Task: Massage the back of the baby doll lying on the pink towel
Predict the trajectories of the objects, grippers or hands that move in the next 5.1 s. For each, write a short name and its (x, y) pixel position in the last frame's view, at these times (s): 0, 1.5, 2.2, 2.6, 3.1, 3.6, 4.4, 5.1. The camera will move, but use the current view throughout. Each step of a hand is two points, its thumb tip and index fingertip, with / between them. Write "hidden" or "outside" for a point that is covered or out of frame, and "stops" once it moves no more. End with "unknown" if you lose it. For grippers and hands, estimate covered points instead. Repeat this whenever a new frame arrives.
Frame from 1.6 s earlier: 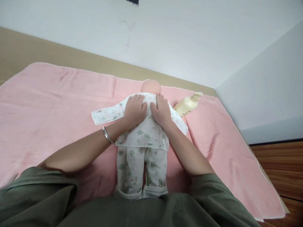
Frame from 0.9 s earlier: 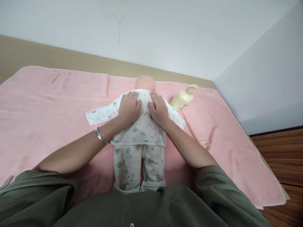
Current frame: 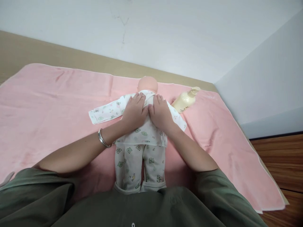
left hand: (145, 105)/(145, 96) (145, 104)/(146, 100) (140, 98)/(143, 94) (140, 100)/(143, 94) (140, 101)/(143, 95) (138, 93)/(141, 94) (173, 76)/(184, 80) (165, 76)/(178, 84)
right hand: (149, 105)/(153, 95) (150, 100)/(151, 91) (150, 102)/(148, 91) (148, 103)/(145, 94) (148, 103)/(146, 92) (152, 112)/(144, 101) (190, 77)/(182, 81) (186, 76)/(182, 91)

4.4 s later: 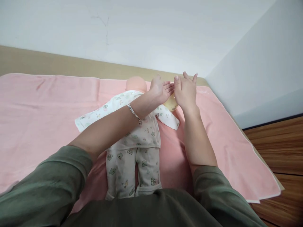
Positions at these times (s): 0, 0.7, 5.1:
left hand: (159, 74)/(171, 78) (149, 75)/(164, 82) unknown
right hand: (175, 74)/(169, 78) (172, 73)/(171, 89) unknown

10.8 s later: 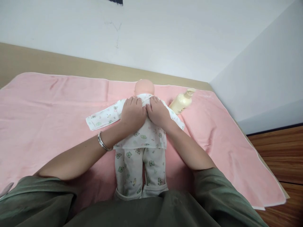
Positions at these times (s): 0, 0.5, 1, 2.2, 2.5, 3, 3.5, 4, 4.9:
left hand: (144, 106)/(142, 104) (142, 105)/(140, 105) (139, 101)/(138, 105) stops
right hand: (148, 104)/(148, 101) (146, 106)/(147, 99) (142, 114)/(142, 103) (144, 105)/(147, 95) (144, 105)/(146, 95) (145, 107)/(145, 100) (144, 113)/(145, 102) (144, 110)/(144, 100) (143, 107)/(143, 96)

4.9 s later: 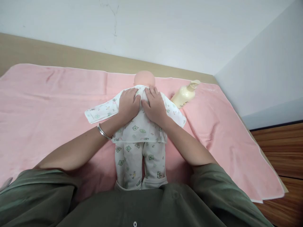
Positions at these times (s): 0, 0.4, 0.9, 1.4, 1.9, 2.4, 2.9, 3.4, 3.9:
left hand: (137, 95)/(141, 95) (137, 95)/(140, 92) (142, 102)/(143, 98) (143, 109)/(147, 100) (144, 103)/(145, 96) (142, 101)/(142, 94) (139, 96)/(139, 94) (138, 93)/(140, 88) (135, 97)/(137, 91)
right hand: (143, 100)/(143, 89) (144, 99)/(145, 88) (146, 99)/(148, 88) (146, 98)/(153, 89) (147, 95)/(151, 88) (147, 96)/(148, 88) (143, 101)/(143, 89) (144, 98)/(146, 87) (141, 103)/(142, 91)

